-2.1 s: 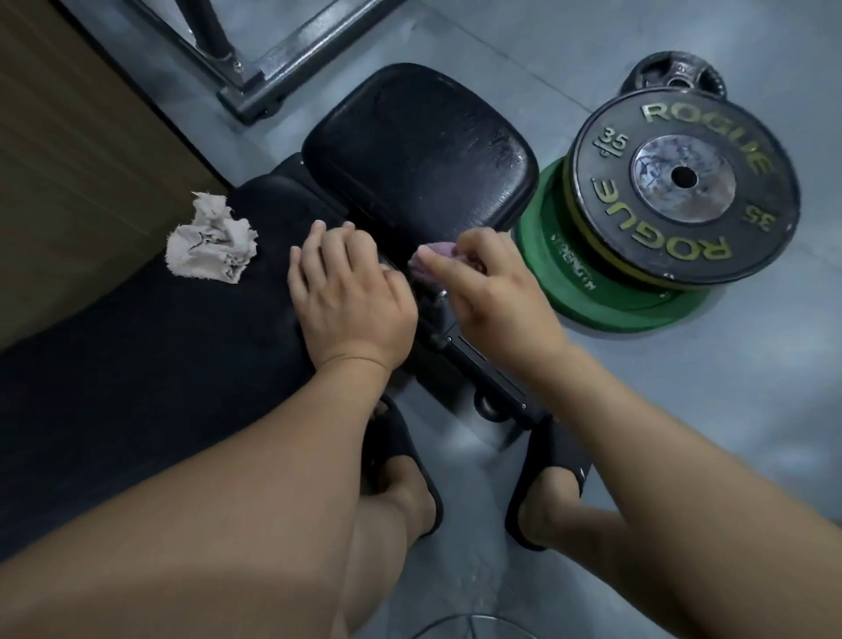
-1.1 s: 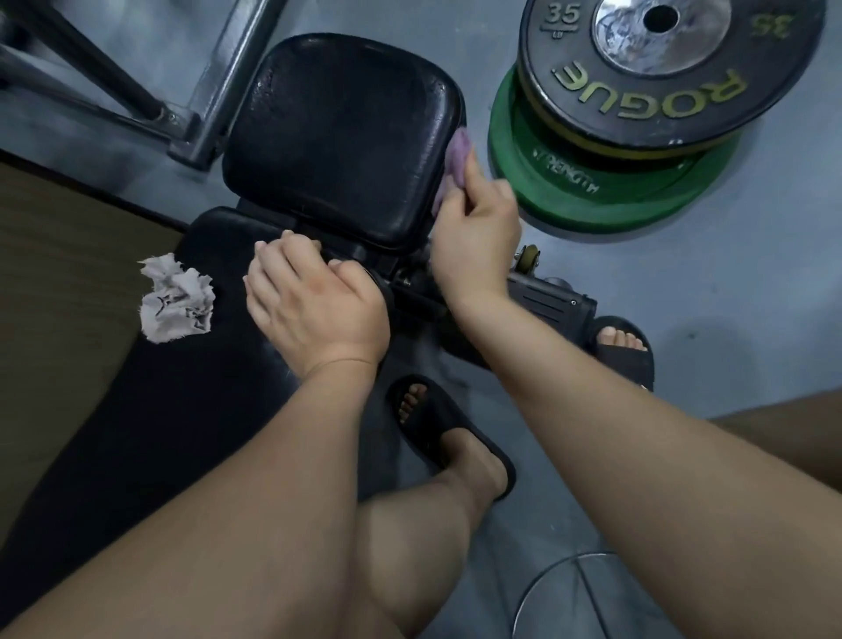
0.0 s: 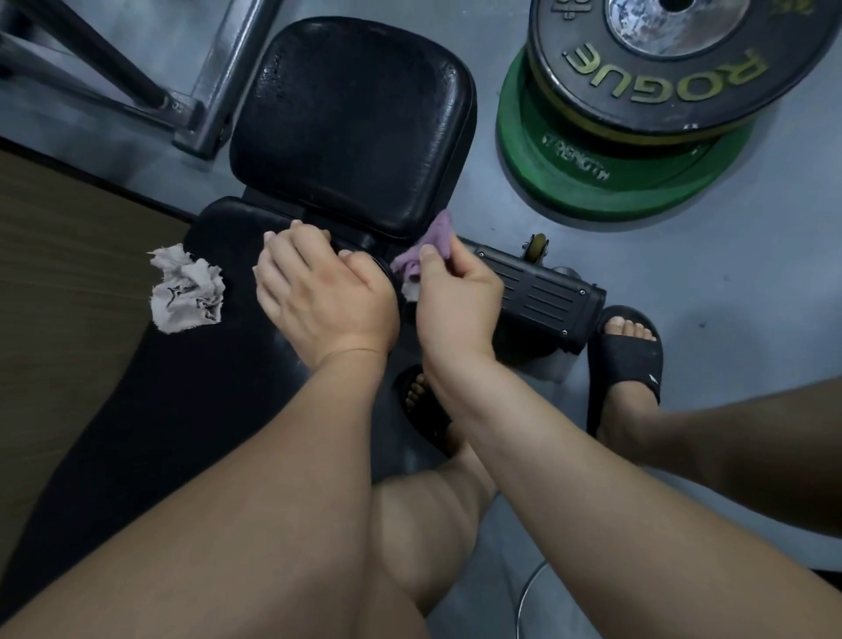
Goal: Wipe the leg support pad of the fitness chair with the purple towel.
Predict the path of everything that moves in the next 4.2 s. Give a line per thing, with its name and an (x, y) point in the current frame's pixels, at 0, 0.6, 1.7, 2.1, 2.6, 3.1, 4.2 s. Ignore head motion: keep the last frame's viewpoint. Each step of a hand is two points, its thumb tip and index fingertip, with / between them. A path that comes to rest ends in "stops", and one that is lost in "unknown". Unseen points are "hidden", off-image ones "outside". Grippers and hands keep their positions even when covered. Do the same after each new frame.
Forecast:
purple towel: (428, 248) (447, 108) (431, 56) (440, 28) (460, 46) (409, 20) (357, 7)
right hand: (430, 250)/(418, 236) (464, 134)/(443, 96) (438, 81)/(418, 86) (424, 19)/(428, 67) (453, 62)/(438, 46) (398, 25)/(396, 29) (359, 22)/(351, 29)

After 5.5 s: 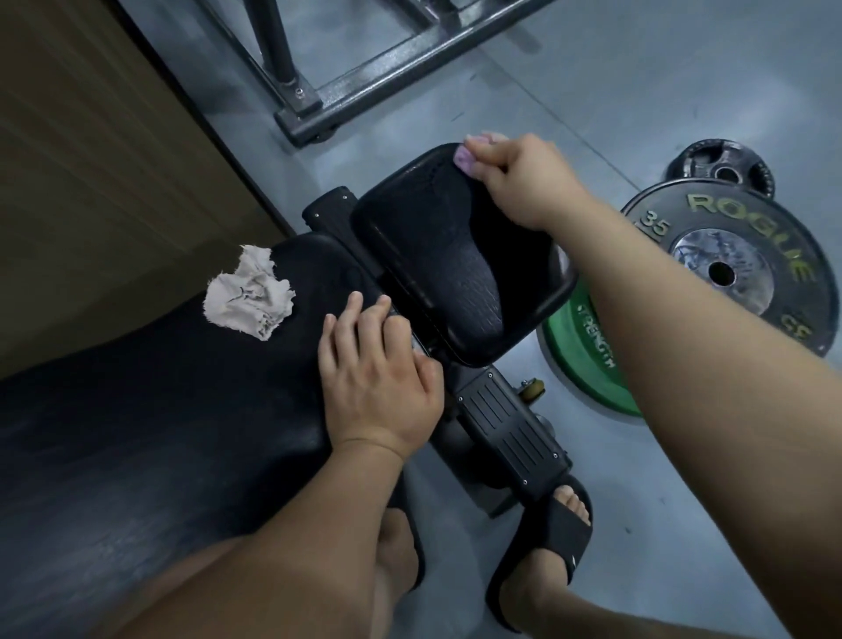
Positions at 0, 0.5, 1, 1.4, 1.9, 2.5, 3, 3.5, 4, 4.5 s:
purple towel: (468, 157) (525, 215) (432, 159) (489, 233) (465, 218) (437, 288) (432, 214) (384, 211) (376, 200) (368, 178)
right hand: (459, 162)/(457, 154) (531, 228)/(529, 218) (452, 175)/(436, 127) (515, 247)/(495, 243) (488, 230)/(473, 217) (469, 299)/(440, 305) (459, 218)/(439, 225) (412, 220)/(392, 235) (395, 197)/(381, 205) (357, 173)/(369, 178)

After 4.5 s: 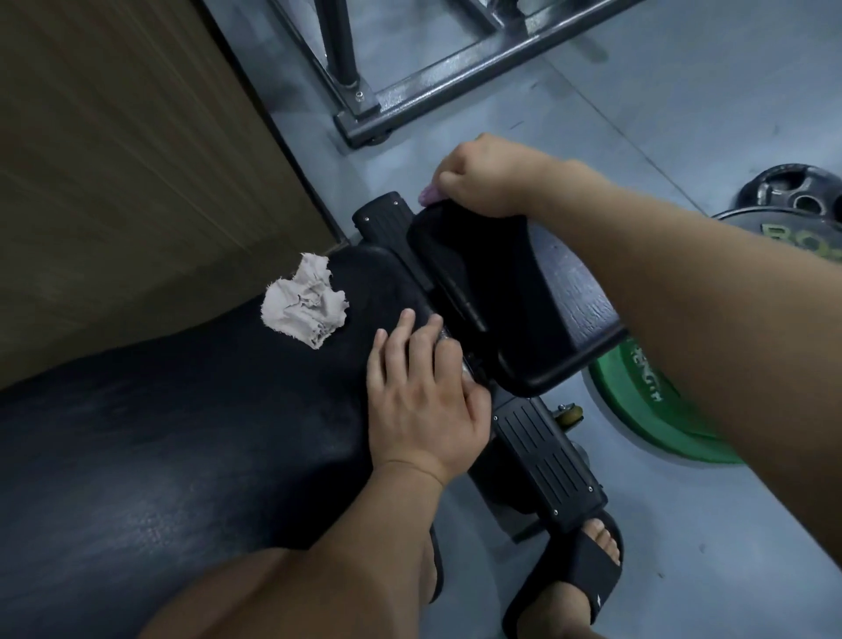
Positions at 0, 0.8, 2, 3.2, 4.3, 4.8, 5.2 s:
purple towel: (430, 195) (408, 212) (448, 185) (519, 350) (513, 180) (508, 335) (411, 392)
frayed off-white cloth: (304, 304) (304, 304) (304, 304) (304, 304) (304, 304) (305, 278) (266, 318)
left hand: (461, 376)/(450, 356) (461, 380)/(450, 359) (458, 378)/(446, 355) (445, 385)/(417, 331) (425, 380)/(390, 335) (352, 317)/(333, 279) (256, 342)/(264, 305)
right hand: (421, 190)/(430, 194) (404, 212)/(424, 201) (454, 180)/(456, 186) (529, 384)/(518, 355) (516, 187)/(529, 171) (517, 357)/(523, 318) (429, 404)/(426, 382)

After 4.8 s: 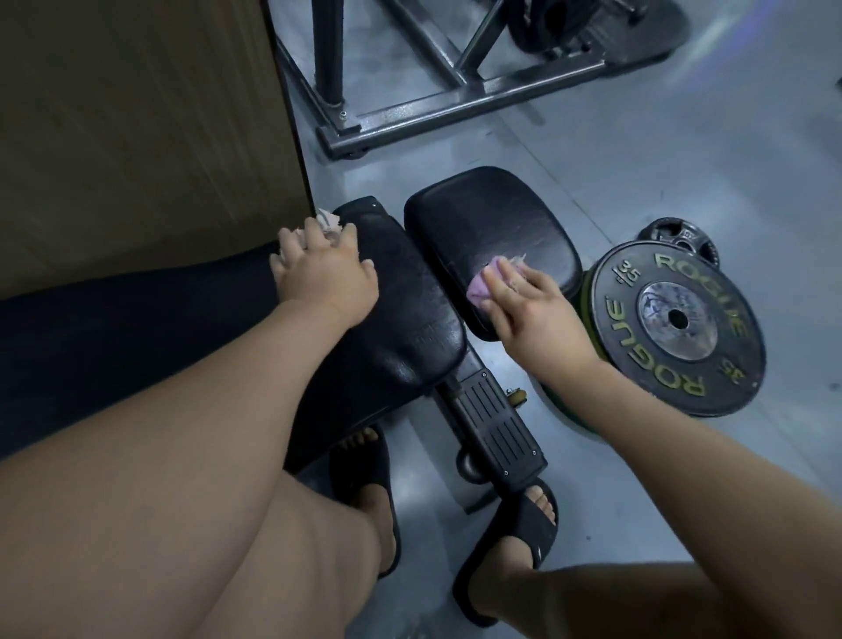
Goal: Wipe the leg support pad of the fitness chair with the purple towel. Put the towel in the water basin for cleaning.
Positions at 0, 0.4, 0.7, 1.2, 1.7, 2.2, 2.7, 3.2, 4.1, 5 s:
purple towel: (487, 283) (414, 317) (368, 238) (375, 225) (309, 239) (256, 269) (314, 261) (375, 373) hidden hidden
frayed off-white cloth: (324, 225) (292, 249) (224, 228) (260, 238) (216, 237) (197, 237) (221, 251) (299, 261) hidden hidden
left hand: (364, 258)/(346, 230) (287, 262)/(294, 236) (211, 235)/(218, 200) (242, 256)/(236, 203) (186, 256)/(205, 229) (168, 259)/(181, 232) (189, 270)/(209, 243) (256, 280)/(281, 255) unknown
right hand: (494, 299)/(498, 272) (428, 326)/(427, 308) (387, 244)/(383, 249) (397, 240)/(393, 226) (335, 252)/(308, 249) (282, 283)/(248, 271) (340, 278)/(316, 251) (399, 398)/(369, 363) unknown

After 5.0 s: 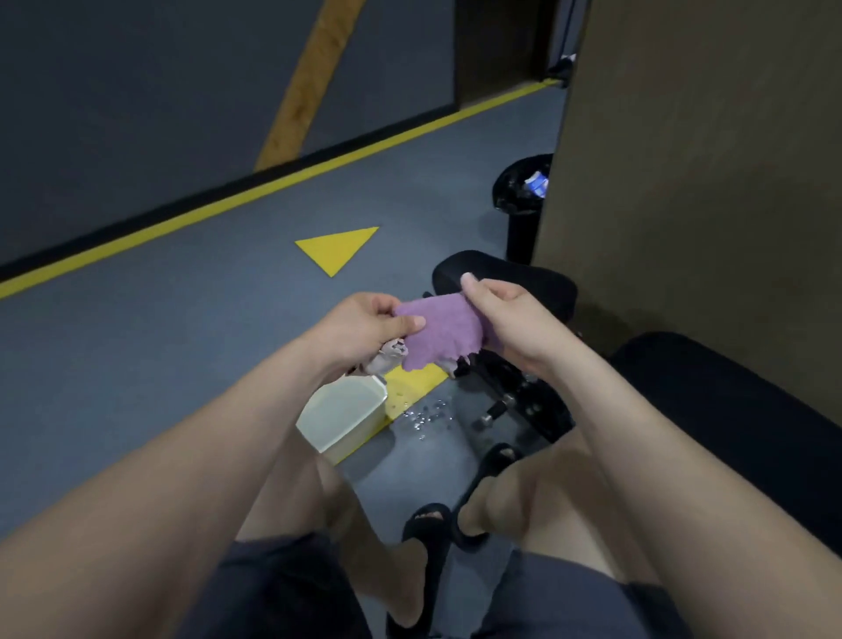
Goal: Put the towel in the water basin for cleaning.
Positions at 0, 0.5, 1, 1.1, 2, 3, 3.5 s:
purple towel: (439, 329) (333, 357) (321, 449) (329, 448) (323, 431) (331, 426) (335, 420)
frayed off-white cloth: (385, 357) (298, 379) (309, 451) (316, 449) (309, 427) (366, 389) (365, 400)
left hand: (421, 321)/(411, 329) (310, 351)/(306, 363) (306, 440)/(309, 434) (310, 432)/(314, 432) (307, 409)/(311, 410) (349, 400)/(341, 375) (352, 382)/(356, 399)
right hand: (452, 277)/(456, 310) (339, 345)/(339, 346) (333, 458)/(326, 456) (337, 458)/(333, 456) (344, 423)/(341, 426) (372, 375)/(366, 377) (367, 385)/(369, 375)

